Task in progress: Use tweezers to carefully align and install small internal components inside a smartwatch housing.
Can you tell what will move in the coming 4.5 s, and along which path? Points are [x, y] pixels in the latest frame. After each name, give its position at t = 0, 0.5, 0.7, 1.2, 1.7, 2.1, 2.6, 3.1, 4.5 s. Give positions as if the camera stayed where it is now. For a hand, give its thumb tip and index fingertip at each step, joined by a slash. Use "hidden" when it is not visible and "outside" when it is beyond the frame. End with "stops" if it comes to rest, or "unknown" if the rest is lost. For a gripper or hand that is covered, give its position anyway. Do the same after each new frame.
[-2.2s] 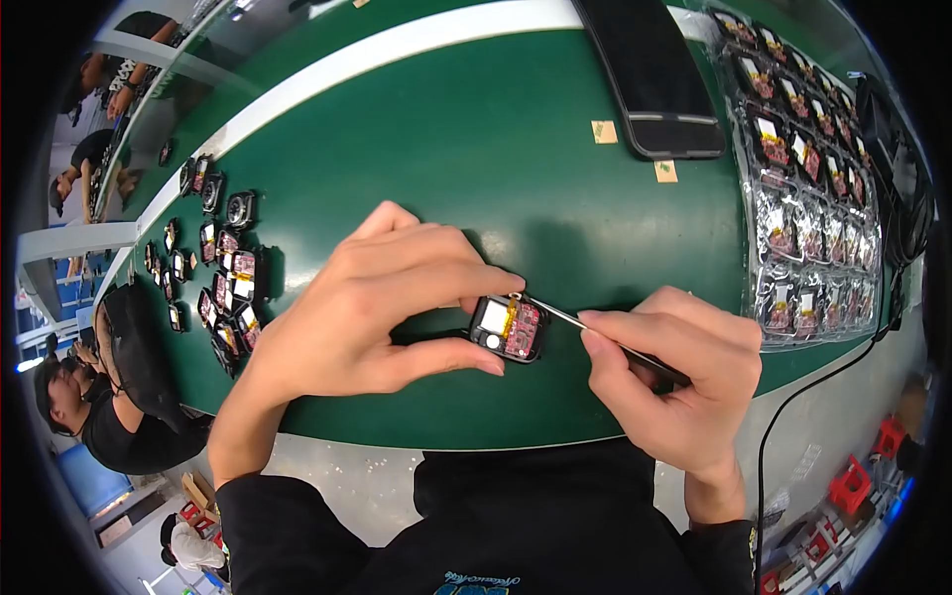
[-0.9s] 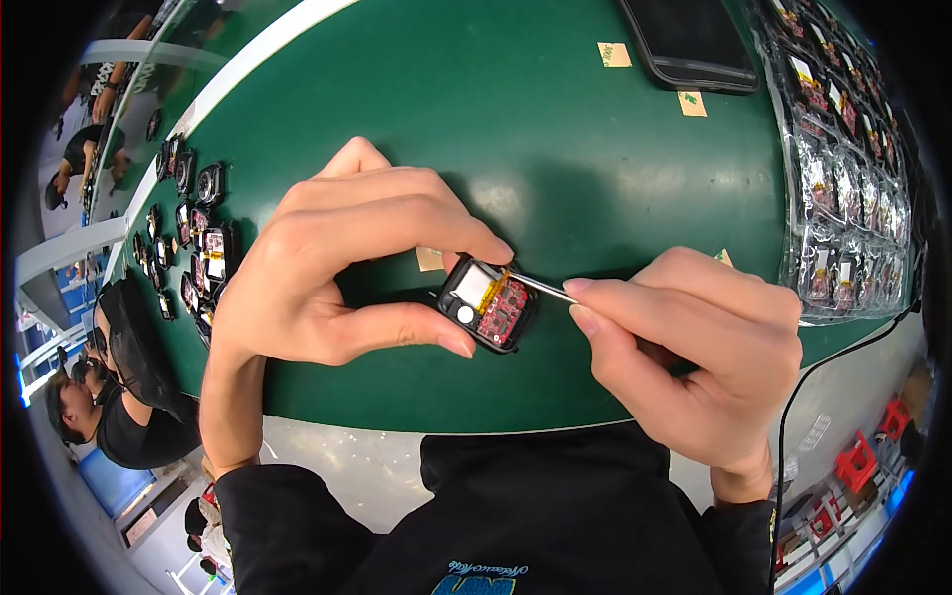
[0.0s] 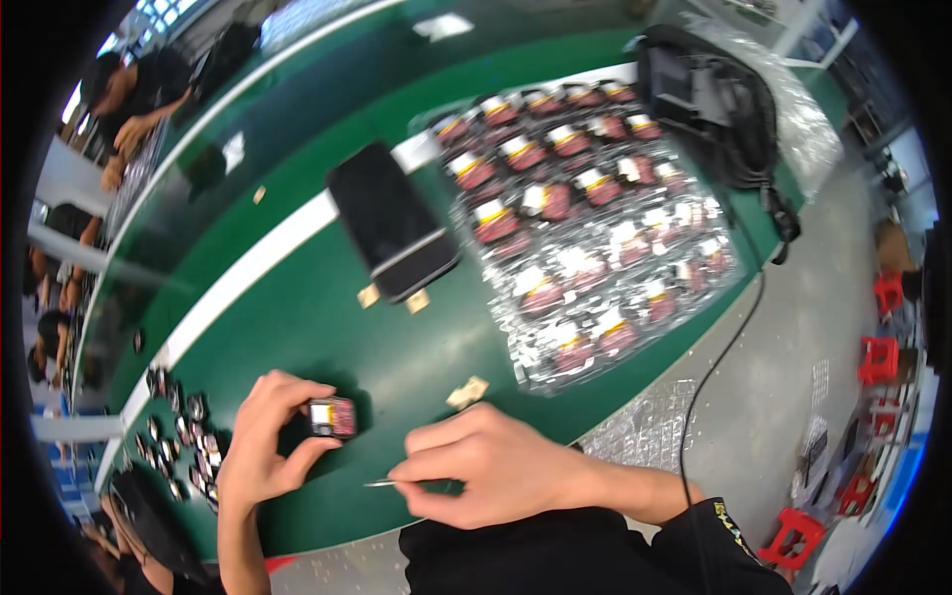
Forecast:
metal tweezers: [390, 482] [398, 458] [396, 462] [424, 458] [426, 445] [427, 451] [442, 424] [418, 417] [406, 426]
black smartwatch housing: [333, 418] [666, 162] [660, 158] [673, 159] stops
black smartwatch housing: hidden hidden hidden [156, 311] [308, 358] [320, 379] [362, 410] [377, 431] [373, 442]
left hand: [343, 445]/[325, 390] [664, 177]/[678, 143] [636, 171]/[662, 145] [167, 316]/[160, 301] [314, 380]/[316, 314] [339, 405]/[315, 338] [369, 445]/[350, 384] [382, 471]/[365, 404] [374, 488]/[362, 421]
right hand: [410, 489]/[405, 484] [407, 469]/[403, 460] [401, 471]/[392, 462] [418, 463]/[406, 451] [416, 446]/[410, 434] [416, 451]/[410, 438] [439, 424]/[420, 409] [431, 419]/[411, 407] [435, 426]/[409, 415]

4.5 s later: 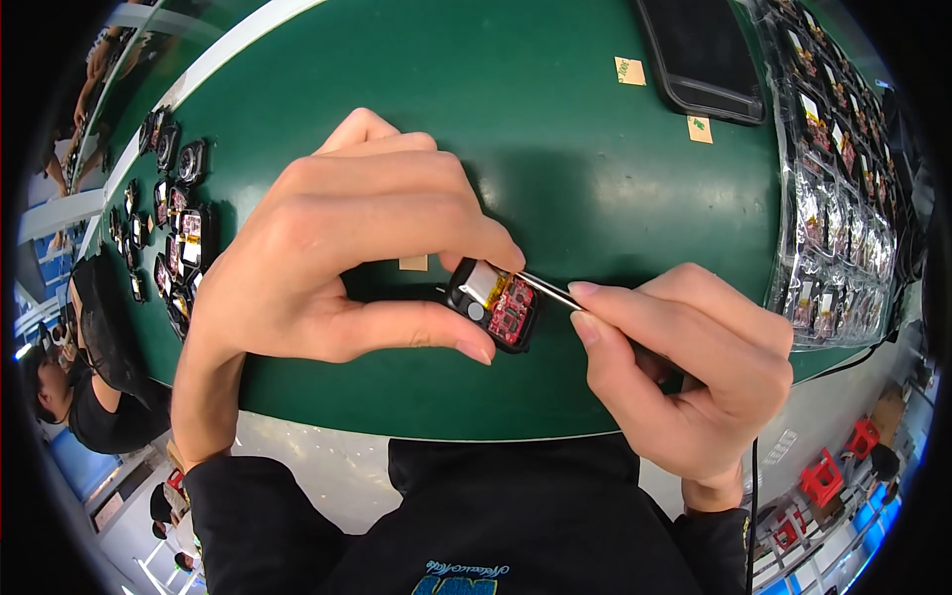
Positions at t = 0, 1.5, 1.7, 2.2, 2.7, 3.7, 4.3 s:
metal tweezers: [562, 297] [547, 367] [595, 355] [579, 334] [595, 344] [647, 317] [581, 285]
black smartwatch housing: [494, 303] hidden [890, 262] stops
black smartwatch housing: [192, 161] [192, 161] [192, 161] [211, 159] [318, 131] [524, 243] [512, 288]
left hand: [463, 382]/[487, 260] [876, 245]/[906, 247] [659, 111]/[732, 66] [225, 171]/[200, 138] [290, 104]/[325, 70] [494, 304]/[516, 188] [481, 367]/[510, 223]
right hand: [604, 316]/[588, 286] [536, 374]/[533, 354] [578, 364]/[578, 350] [572, 335]/[569, 311] [581, 341]/[581, 316] [629, 329]/[645, 290] [615, 308]/[605, 278]

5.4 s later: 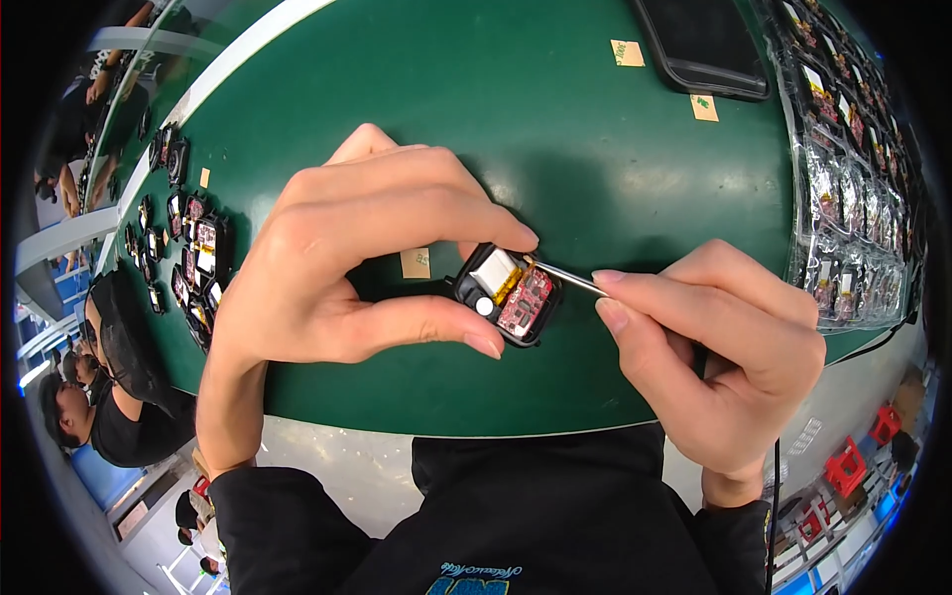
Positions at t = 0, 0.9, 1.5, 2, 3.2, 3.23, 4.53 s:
metal tweezers: [583, 284] [575, 290] [637, 279] [588, 271] [625, 303] [630, 302] [595, 298]
black smartwatch housing: [507, 293] [505, 300] [507, 290] [897, 166] [895, 234] stops
black smartwatch housing: hidden hidden hidden hidden [221, 45] [247, 38] [505, 293]
left hand: [476, 379]/[503, 236] [482, 372]/[499, 250] [478, 312]/[502, 226] [842, 182]/[873, 106] [205, 77]/[199, 51] [230, 73]/[228, 35] [486, 366]/[498, 238]
right hand: [624, 304]/[610, 270] [617, 309]/[602, 282] [631, 295]/[643, 261] [585, 290]/[585, 270] [600, 311]/[604, 279] [605, 308]/[610, 276] [614, 308]/[605, 279]

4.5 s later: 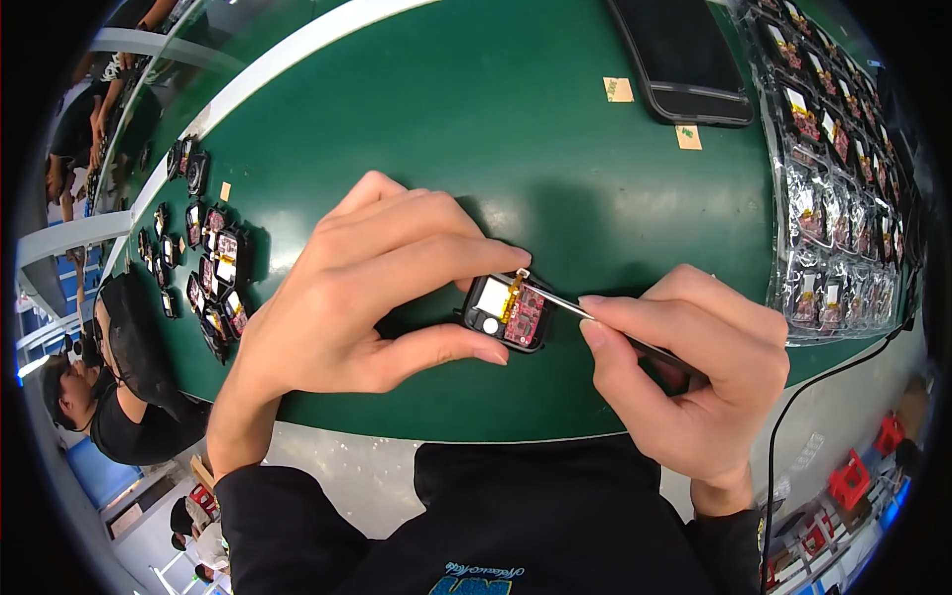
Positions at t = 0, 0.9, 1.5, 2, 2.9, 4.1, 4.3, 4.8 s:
metal tweezers: [589, 315] [567, 296] [563, 303] [554, 308] [549, 350] [584, 348] [592, 348] [614, 362]
black smartwatch housing: [507, 311] [509, 304] [498, 308] [499, 316] [847, 199] [873, 238] stops
black smartwatch housing: hidden hidden hidden hidden hidden [220, 154] [280, 146] [456, 211]
left hand: [489, 377]/[501, 261] [495, 377]/[500, 253] [479, 385]/[491, 258] [477, 382]/[486, 269] [782, 222]/[826, 148] [254, 181]/[227, 134] [299, 177]/[287, 115] [459, 288]/[494, 140]
right hand: [606, 325]/[598, 298] [604, 321]/[592, 284] [599, 324]/[588, 294] [595, 328]/[579, 305] [558, 370]/[555, 356] [576, 354]/[572, 329] [581, 349]/[575, 323] [596, 358]/[599, 327]

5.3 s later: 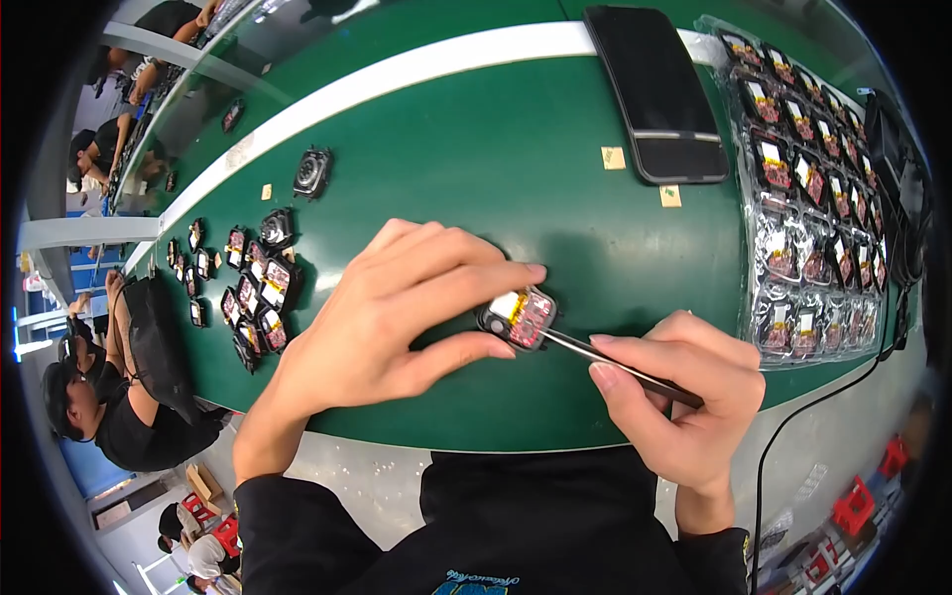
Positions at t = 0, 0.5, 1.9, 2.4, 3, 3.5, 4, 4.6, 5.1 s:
metal tweezers: [613, 364] [580, 336] [562, 339] [562, 339] [551, 344] [541, 426] [527, 408] [543, 401] [548, 396]
black smartwatch housing: [519, 315] [523, 337] [510, 345] [510, 344] [500, 347] [514, 318] [796, 236] [817, 248] [817, 248]
black smartwatch housing: [232, 113] [232, 113] [232, 113] [232, 113] [232, 113] [232, 113] [232, 113] [315, 64] [495, 256]
left hand: [495, 356]/[519, 274] [507, 392]/[525, 293] [493, 409]/[509, 304] [501, 411]/[510, 308] [492, 411]/[495, 311] [486, 352]/[504, 279] [763, 241]/[808, 201] [325, 65]/[328, 42] [493, 297]/[516, 211]
right hand: [602, 364]/[603, 336] [598, 346]/[589, 330] [593, 352]/[582, 333] [592, 353]/[581, 332] [587, 360]/[572, 340] [559, 439]/[553, 425] [530, 429]/[525, 412] [553, 415]/[548, 400] [562, 405]/[555, 384]

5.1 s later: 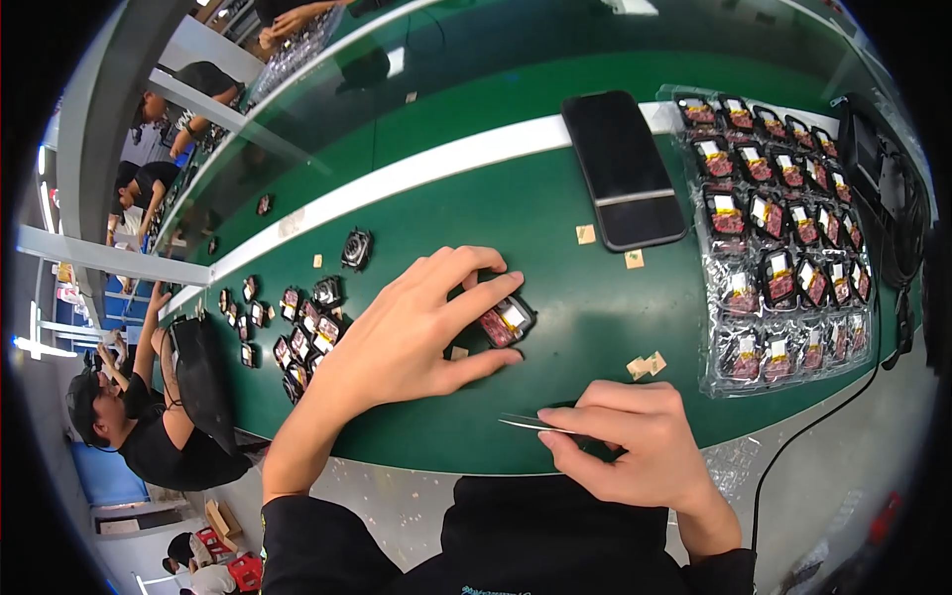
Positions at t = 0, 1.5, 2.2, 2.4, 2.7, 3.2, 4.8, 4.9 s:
metal tweezers: [541, 427] [568, 378] [560, 376] [557, 377] [556, 378] [555, 381] [574, 416] [575, 415]
black smartwatch housing: [504, 318] [524, 381] [518, 379] [514, 382] [513, 382] [512, 384] [732, 286] [732, 286]
black smartwatch housing: [265, 204] [265, 204] [265, 204] [265, 204] [265, 204] [265, 204] [309, 168] [307, 168]
left hand: [500, 350]/[514, 283] [505, 426]/[522, 348] [501, 429]/[514, 350] [495, 432]/[513, 351] [499, 432]/[515, 356] [502, 426]/[514, 353] [341, 166]/[346, 141] [351, 171]/[355, 142]
right hand: [554, 435]/[546, 416] [585, 388]/[575, 372] stops

